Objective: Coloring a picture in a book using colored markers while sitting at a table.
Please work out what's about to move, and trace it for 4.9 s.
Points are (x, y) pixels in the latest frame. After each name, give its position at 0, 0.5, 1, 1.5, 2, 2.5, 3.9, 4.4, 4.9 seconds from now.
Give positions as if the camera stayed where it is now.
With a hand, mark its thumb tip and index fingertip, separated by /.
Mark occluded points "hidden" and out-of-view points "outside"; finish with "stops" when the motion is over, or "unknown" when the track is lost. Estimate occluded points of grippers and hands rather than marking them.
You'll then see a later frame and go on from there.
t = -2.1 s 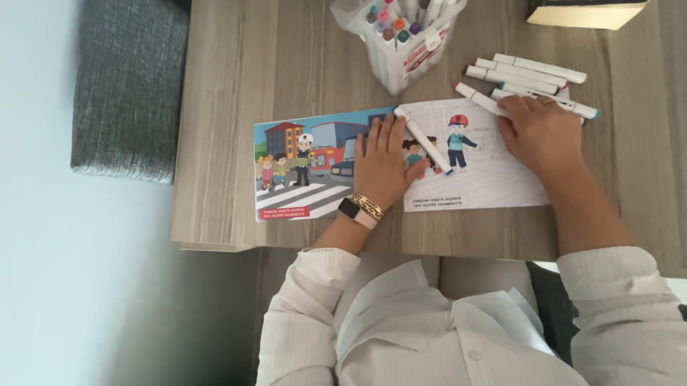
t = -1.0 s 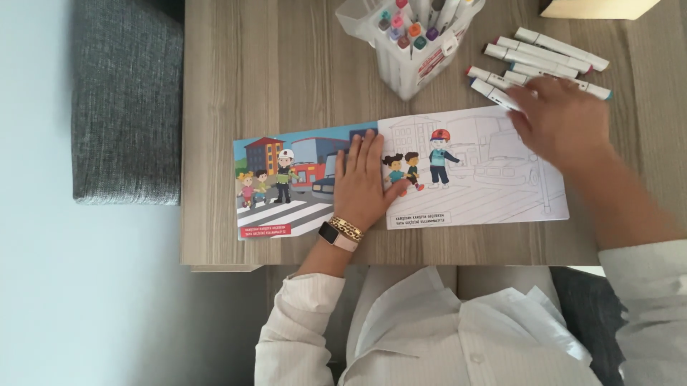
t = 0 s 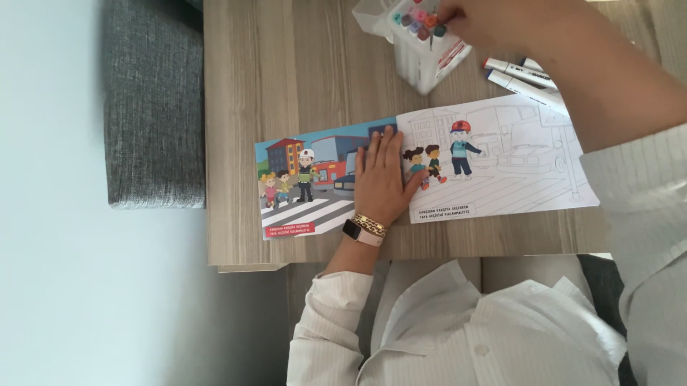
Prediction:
white marker with purple ends: hidden hidden (546, 321) (567, 362) (627, 305) (591, 323) (541, 306) (547, 372) (576, 346)
white cap of the purple marker: hidden hidden (483, 312) (494, 352) (492, 312) (496, 316) (512, 254) hidden hidden
left hand: (425, 173)/(397, 133) (427, 176)/(400, 134) (493, 317)/(487, 301) (501, 364)/(475, 339) (505, 331)/(496, 314) (510, 333)/(502, 313) (509, 340)/(492, 322) (500, 373)/(498, 352) (481, 384)/(471, 368)

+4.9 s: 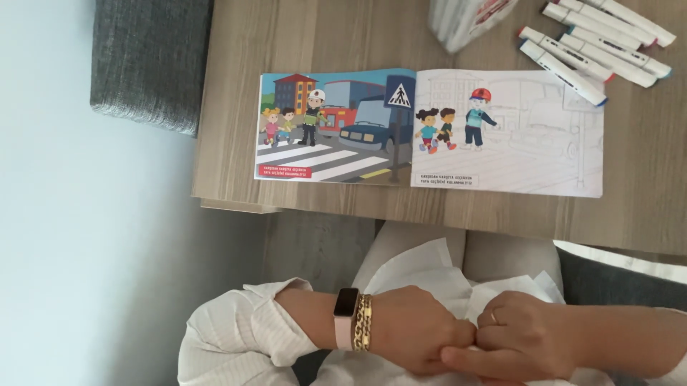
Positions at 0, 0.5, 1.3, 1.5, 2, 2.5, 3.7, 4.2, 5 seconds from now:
white marker with purple ends: (561, 337) (602, 315) (550, 184) (546, 194) (544, 204) (543, 206) (552, 205) (546, 213) (571, 160)
left hand: (456, 360)/(449, 342) (438, 292)/(418, 270) (482, 245)/(483, 232) (487, 240)/(485, 229) (492, 239)/(484, 232) (493, 240)/(485, 233) (495, 242)/(487, 234) (496, 240)/(488, 233) (496, 214)/(494, 205)
right hand: (479, 370)/(448, 347) (531, 302)/(551, 295) (498, 187)/(510, 167) (495, 194)/(503, 178) (494, 205)/(501, 188) (494, 207)/(500, 190) (504, 206)/(509, 183) (499, 212)/(506, 194) (541, 169)/(545, 155)

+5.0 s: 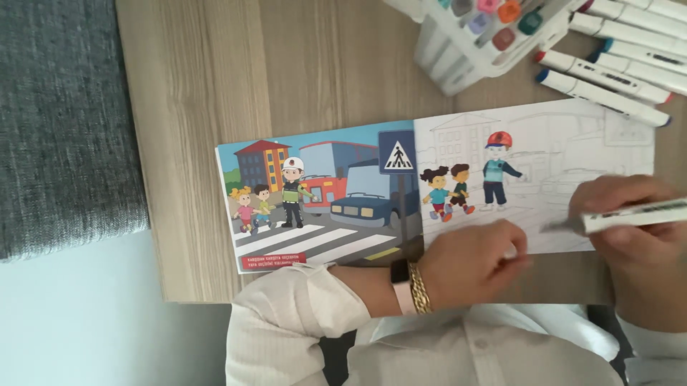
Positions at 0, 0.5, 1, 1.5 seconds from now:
white marker with purple ends: (633, 217) (565, 239) (542, 246) (566, 222)
left hand: (525, 271)/(521, 255) (503, 260)/(514, 214) (492, 258)/(500, 214) (498, 255)/(502, 216)
right hand: (589, 222)/(594, 201) (516, 255)/(513, 235) (492, 256)/(491, 239) (554, 265)/(523, 243)

